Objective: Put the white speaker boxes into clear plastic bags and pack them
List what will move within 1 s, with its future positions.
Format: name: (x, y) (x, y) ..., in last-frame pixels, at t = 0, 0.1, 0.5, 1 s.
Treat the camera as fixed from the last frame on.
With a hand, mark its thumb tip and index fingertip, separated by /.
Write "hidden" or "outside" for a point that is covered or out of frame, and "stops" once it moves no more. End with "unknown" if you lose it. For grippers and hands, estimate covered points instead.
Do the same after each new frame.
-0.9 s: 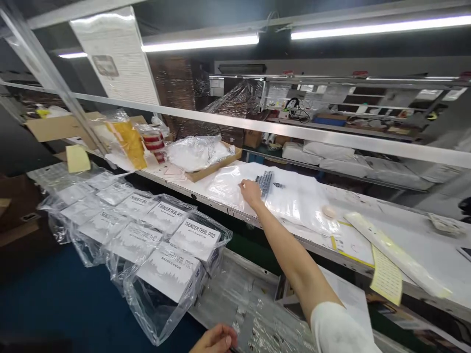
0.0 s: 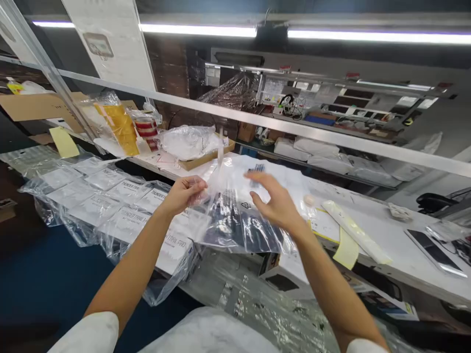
clear plastic bag: (239, 208) (229, 230) (229, 287) (268, 304)
left hand: (208, 183)/(204, 188) (210, 205)/(205, 211) (216, 258)/(232, 250) (270, 289)/(259, 283)
right hand: (244, 199)/(235, 182) (237, 210)/(224, 190) (245, 238)/(237, 239) (303, 315)/(297, 297)

